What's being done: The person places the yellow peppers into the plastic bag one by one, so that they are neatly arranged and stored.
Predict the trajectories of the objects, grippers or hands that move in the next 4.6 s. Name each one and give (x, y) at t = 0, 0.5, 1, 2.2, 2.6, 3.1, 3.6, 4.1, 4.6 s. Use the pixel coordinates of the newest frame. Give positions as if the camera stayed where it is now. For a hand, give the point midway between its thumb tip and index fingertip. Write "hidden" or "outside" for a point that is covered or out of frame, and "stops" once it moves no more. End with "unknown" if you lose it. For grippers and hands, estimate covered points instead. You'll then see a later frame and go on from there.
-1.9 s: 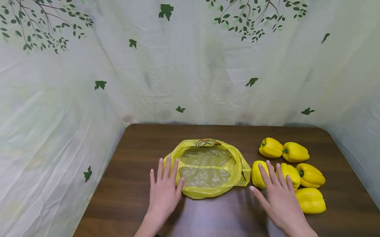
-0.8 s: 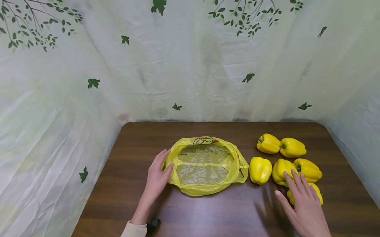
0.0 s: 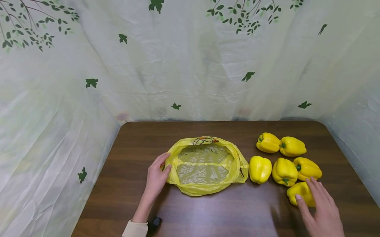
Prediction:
yellow bell pepper: (303, 194) (303, 194) (303, 194) (303, 193) (303, 192) (299, 187) (292, 181) (277, 170) (263, 165)
right hand: (296, 186) (309, 188) (309, 188) (305, 190) (305, 189) (302, 185) (293, 178) (276, 168) (262, 163)

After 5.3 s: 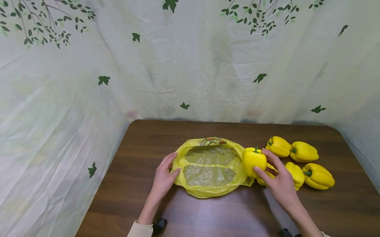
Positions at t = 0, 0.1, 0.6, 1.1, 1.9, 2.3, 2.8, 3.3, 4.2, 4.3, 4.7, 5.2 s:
yellow bell pepper: (255, 163) (252, 162) (242, 161) (234, 159) (222, 161) (220, 161) (215, 161) (213, 161) (206, 159) (205, 158) (203, 156) (203, 155)
right hand: (252, 159) (250, 158) (241, 156) (232, 154) (218, 155) (215, 154) (210, 154) (207, 155) (200, 152) (198, 151) stops

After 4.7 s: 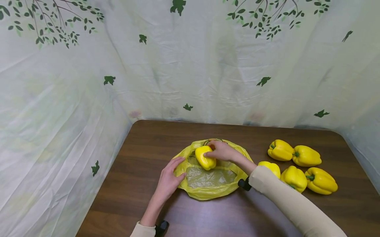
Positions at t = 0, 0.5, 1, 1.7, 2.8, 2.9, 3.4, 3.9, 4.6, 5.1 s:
right hand: (200, 151) (200, 151) (199, 151) (199, 151) (213, 152) (215, 152) (226, 154) (241, 159) (261, 161) (265, 161)

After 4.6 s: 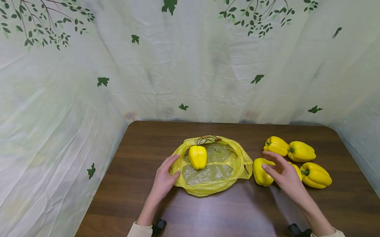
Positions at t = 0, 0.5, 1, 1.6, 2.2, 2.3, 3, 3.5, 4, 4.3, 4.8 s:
yellow bell pepper: (264, 172) (264, 172) (263, 171) (258, 172) (259, 171) (260, 171) (255, 162) (245, 156) (235, 154) (230, 154) (223, 153)
right hand: (257, 158) (260, 159) (256, 160) (253, 163) (256, 165) (257, 165) (252, 155) (241, 150) (230, 149) (225, 148) (218, 147)

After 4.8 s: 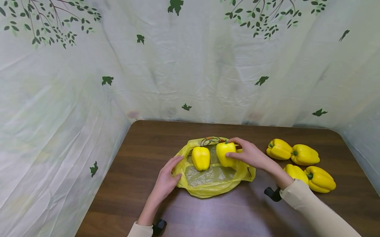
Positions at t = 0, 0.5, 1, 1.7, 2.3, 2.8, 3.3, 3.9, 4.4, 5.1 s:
yellow bell pepper: (226, 154) (221, 154) stops
right hand: (221, 148) (215, 148) (213, 146) (214, 146) (213, 145) (216, 145) (225, 146) (239, 155) (253, 163) (277, 173)

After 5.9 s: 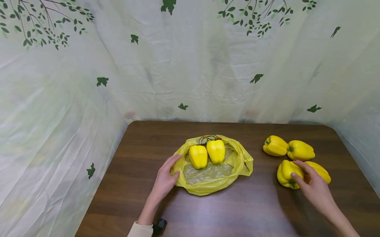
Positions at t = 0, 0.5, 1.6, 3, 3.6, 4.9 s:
yellow bell pepper: (290, 174) (285, 174) (273, 164) (243, 151) (233, 150) (229, 150)
right hand: (286, 167) (281, 169) (272, 165) (239, 146) (230, 145) (225, 142)

